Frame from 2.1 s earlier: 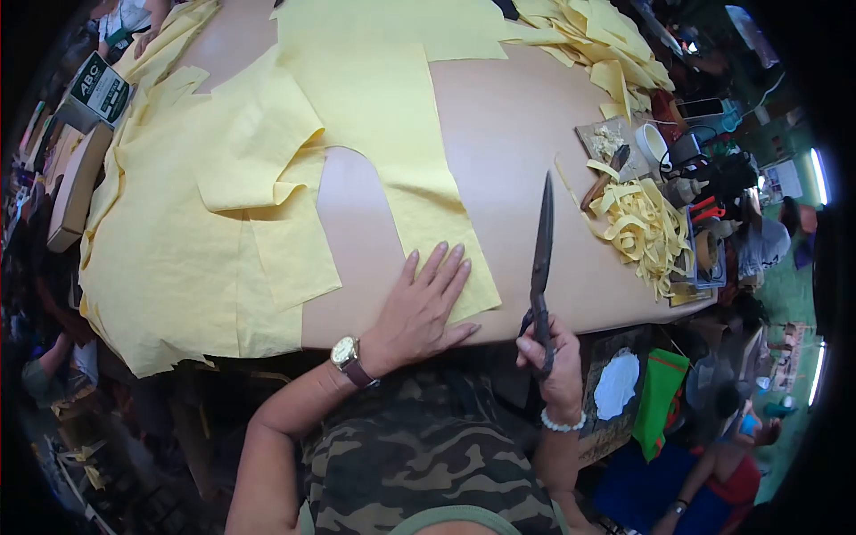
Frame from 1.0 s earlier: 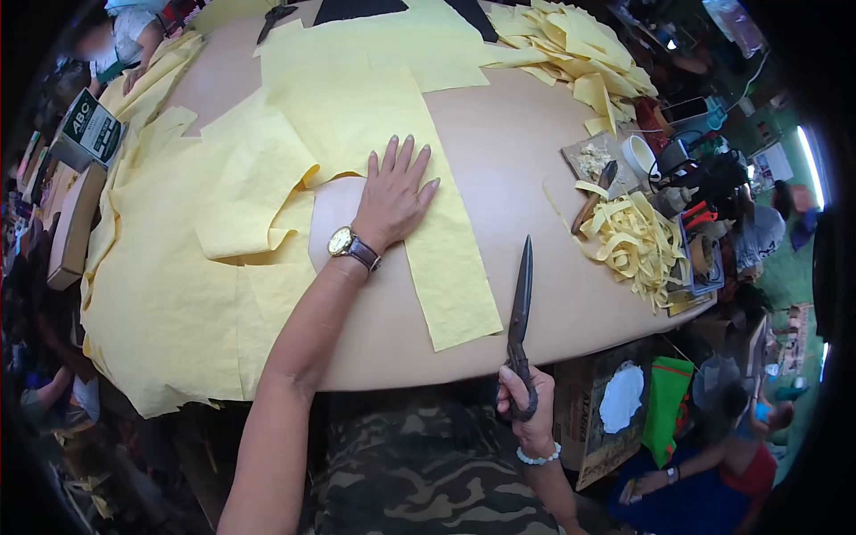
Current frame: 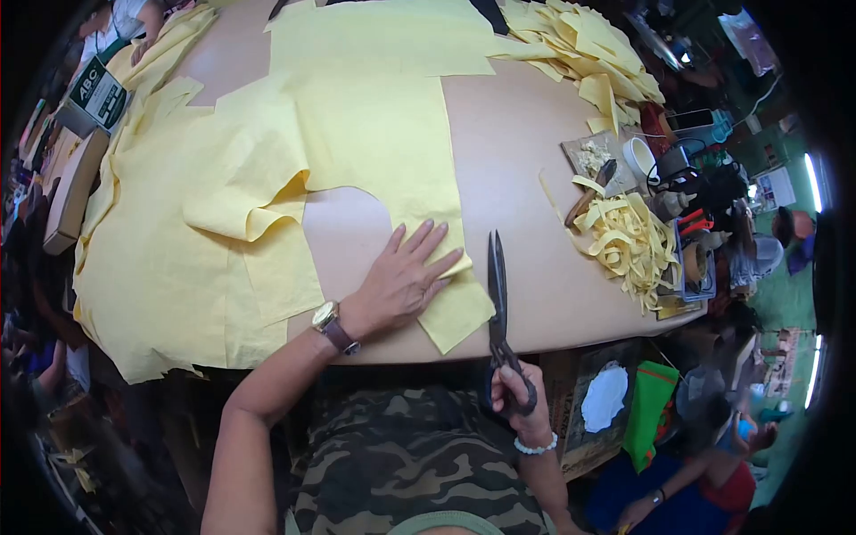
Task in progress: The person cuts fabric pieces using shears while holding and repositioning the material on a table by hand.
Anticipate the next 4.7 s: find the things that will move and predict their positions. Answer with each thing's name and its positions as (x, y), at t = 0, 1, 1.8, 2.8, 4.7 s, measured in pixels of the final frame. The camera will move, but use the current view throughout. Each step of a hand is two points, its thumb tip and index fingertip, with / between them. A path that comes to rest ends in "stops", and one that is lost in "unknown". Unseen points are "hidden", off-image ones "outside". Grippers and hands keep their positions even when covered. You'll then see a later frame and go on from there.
large black shears: (499, 337) (483, 352) (484, 356) (482, 362) (488, 345)
yellow fabric sheet with curved cutout: (358, 134) (366, 168) (369, 174) (373, 179) hidden
left hand: (444, 280)/(460, 247) (445, 336)/(469, 305) (444, 342)/(468, 315) (444, 345)/(469, 320) unknown
right hand: (499, 370)/(494, 381) (484, 407)/(478, 405) (486, 408)/(482, 409) (479, 410)/(481, 419) (470, 390)/(474, 397)

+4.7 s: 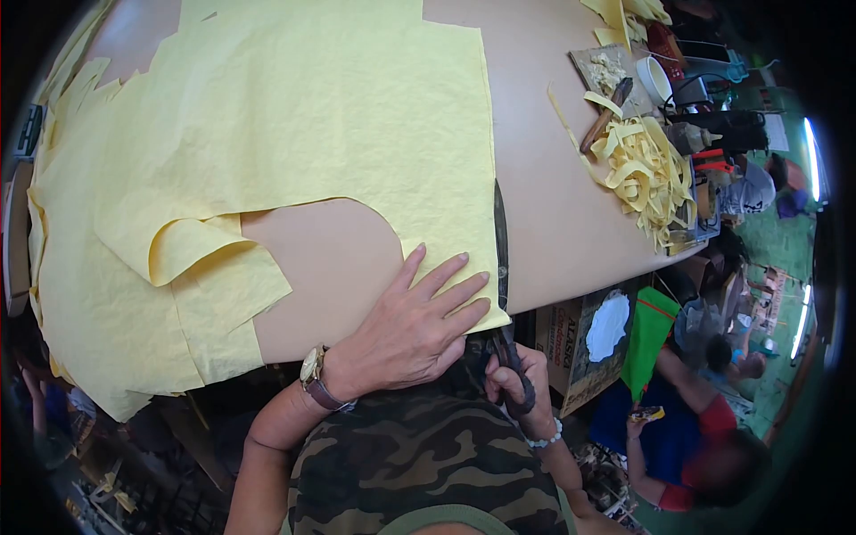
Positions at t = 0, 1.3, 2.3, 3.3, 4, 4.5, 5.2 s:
large black shears: (503, 310) (503, 294) (501, 297) (503, 294) (504, 294) (505, 296) (506, 281)
right hand: (487, 370)/(491, 373) (488, 352)/(480, 349) (484, 355)/(481, 353) (492, 341)/(478, 339) (492, 336)/(477, 337) (488, 336)/(484, 348) (494, 323)/(485, 336)

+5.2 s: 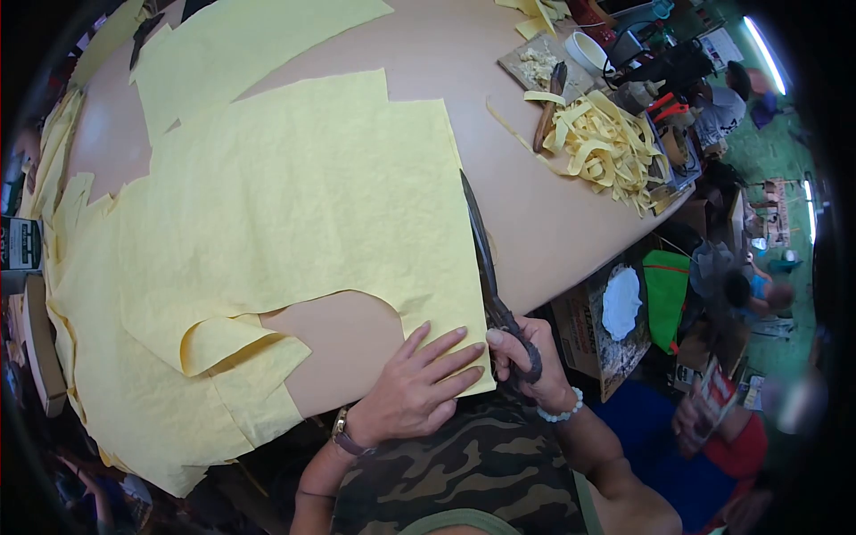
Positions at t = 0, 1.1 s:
large black shears: (491, 294) (486, 274)
right hand: (488, 334)/(487, 348) (487, 309)/(491, 331)

